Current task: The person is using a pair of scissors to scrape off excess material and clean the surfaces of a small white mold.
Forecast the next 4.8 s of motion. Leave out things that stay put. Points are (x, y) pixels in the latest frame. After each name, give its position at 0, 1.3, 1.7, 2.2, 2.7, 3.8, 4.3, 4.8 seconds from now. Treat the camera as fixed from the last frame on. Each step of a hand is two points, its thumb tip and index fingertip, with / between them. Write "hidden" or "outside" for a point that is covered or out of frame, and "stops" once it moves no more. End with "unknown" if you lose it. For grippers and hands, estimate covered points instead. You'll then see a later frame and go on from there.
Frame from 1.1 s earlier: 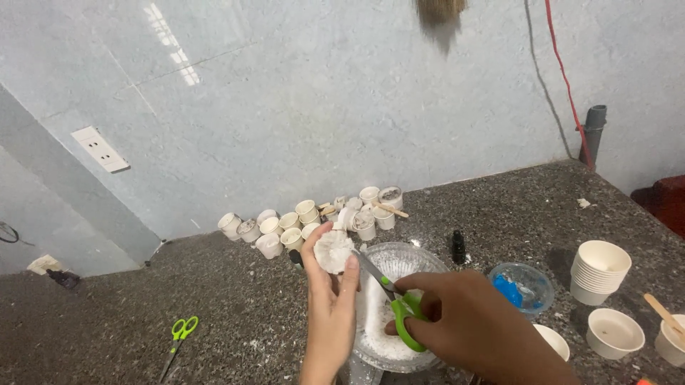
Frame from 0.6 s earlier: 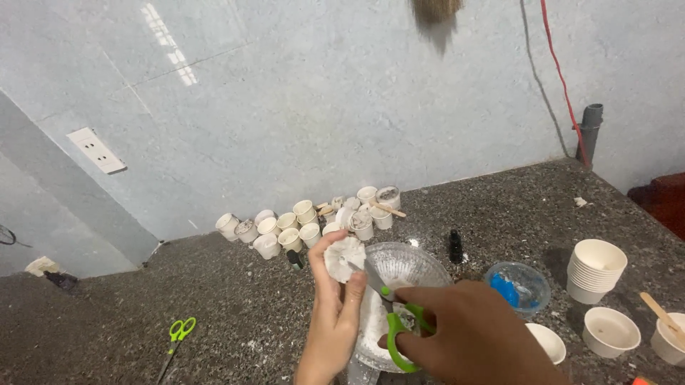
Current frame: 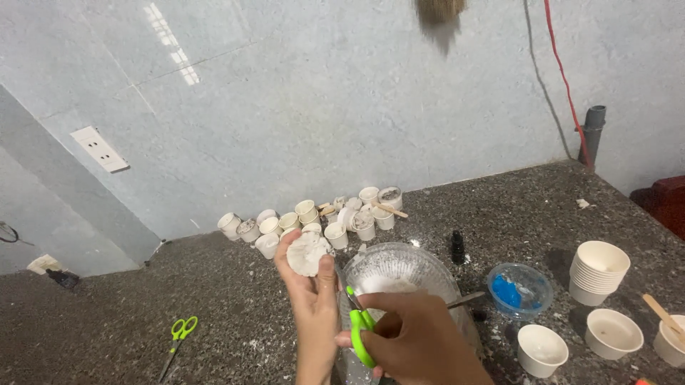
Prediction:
small white mold: (309, 255) (326, 258) (331, 257) (334, 255) (344, 260) (353, 283) (342, 276) (347, 278)
green-handled scissors: (356, 308) (385, 303) (387, 299) (387, 305) (388, 307) (391, 311) (390, 307) (399, 311)
left hand: (325, 258)/(300, 233) (328, 271)/(324, 238) (355, 268)/(326, 236) (354, 263)/(323, 238) (366, 272)/(342, 245) (375, 286)/(360, 269) (370, 271)/(353, 256) (388, 277)/(355, 257)
right hand: (361, 333)/(356, 303) (391, 332)/(375, 290) (392, 318)/(378, 300) (383, 330)/(398, 328) (400, 336)/(392, 299) (412, 341)/(391, 293) (402, 340)/(387, 293) (402, 346)/(394, 299)

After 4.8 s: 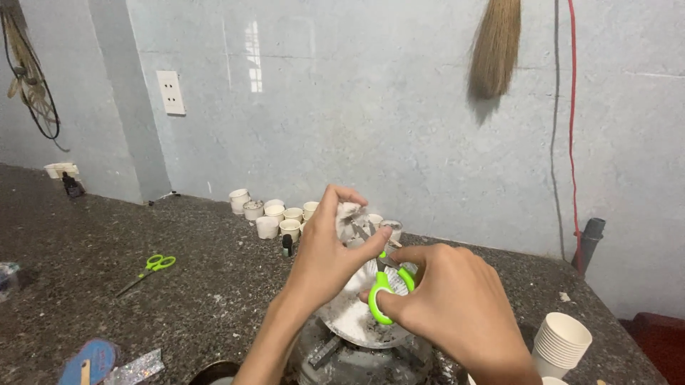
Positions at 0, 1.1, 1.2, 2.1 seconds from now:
green-handled scissors: (384, 269) (377, 277) (376, 277) (375, 283)
left hand: (388, 231)/(364, 210) (380, 242)/(362, 215) (378, 244)/(361, 215) (372, 246)/(349, 225)
right hand: (378, 295)/(381, 265) (379, 304)/(379, 275) (376, 303)/(380, 267) (383, 310)/(371, 279)

